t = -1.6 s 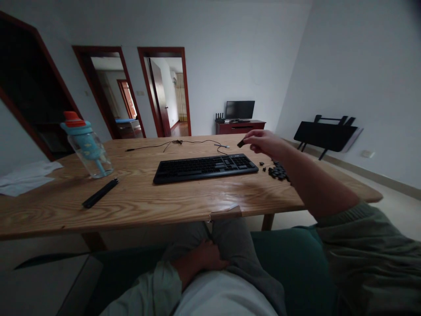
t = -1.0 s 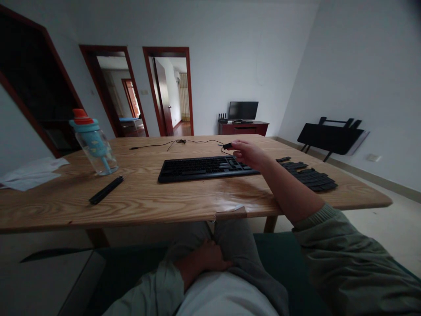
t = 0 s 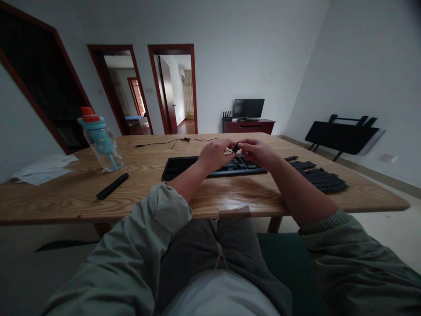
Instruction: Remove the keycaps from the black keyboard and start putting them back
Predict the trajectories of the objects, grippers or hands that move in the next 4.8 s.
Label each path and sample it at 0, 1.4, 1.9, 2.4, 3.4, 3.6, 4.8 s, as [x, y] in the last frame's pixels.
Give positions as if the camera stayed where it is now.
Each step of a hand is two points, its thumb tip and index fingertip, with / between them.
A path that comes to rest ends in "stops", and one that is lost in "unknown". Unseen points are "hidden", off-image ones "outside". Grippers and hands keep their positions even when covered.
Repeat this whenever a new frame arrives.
black keyboard: [214, 166] [203, 167] [190, 169] stops
long black keycap: [236, 147] [216, 143] [222, 148] [234, 152] [235, 161] [235, 161] hidden
left hand: [235, 154]/[236, 146] [218, 150]/[215, 139] [224, 156]/[223, 144] [236, 159]/[234, 149] [232, 167]/[237, 166] [230, 166]/[236, 166] [225, 164]/[229, 163]
right hand: [237, 146]/[236, 146] [245, 151]/[246, 152] [235, 155]/[236, 155] [232, 152]/[235, 154] [236, 164]/[237, 165] stops

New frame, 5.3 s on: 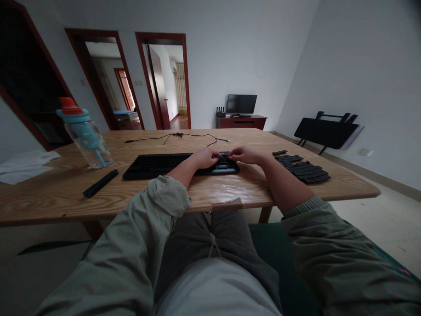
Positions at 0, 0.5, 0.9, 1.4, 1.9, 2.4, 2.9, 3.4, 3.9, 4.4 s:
left hand: [217, 159]/[222, 158] [203, 148]/[209, 147] [204, 149]/[209, 147] [215, 156]/[220, 155] [224, 159]/[231, 159] [224, 159]/[232, 160] [224, 159]/[232, 159] [223, 161]/[233, 161] [220, 160]/[230, 158] [221, 161]/[229, 162]

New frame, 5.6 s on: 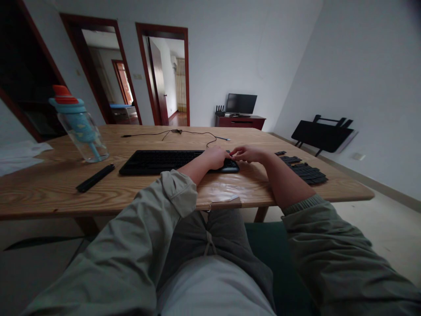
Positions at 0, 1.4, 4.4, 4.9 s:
left hand: [225, 161]/[234, 160] [193, 152]/[203, 147] [154, 147]/[152, 155] [154, 148]/[152, 156]
right hand: [231, 160]/[229, 157] [229, 157]/[230, 150] [294, 211]/[284, 205] [318, 185]/[314, 184]

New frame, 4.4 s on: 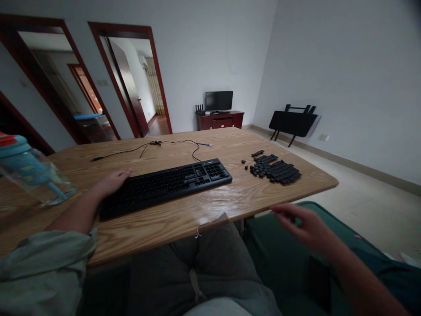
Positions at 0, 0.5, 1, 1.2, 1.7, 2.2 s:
left hand: [131, 171]/[131, 180] [132, 171]/[131, 180] [132, 170]/[132, 180] [131, 170]/[131, 180] [144, 170]/[144, 170] [160, 183]/[162, 176]
right hand: [278, 217]/[269, 210] [295, 183]/[292, 181] [273, 177]/[275, 171] [220, 177]/[219, 173] [188, 181]/[182, 174] [184, 184]/[182, 172]

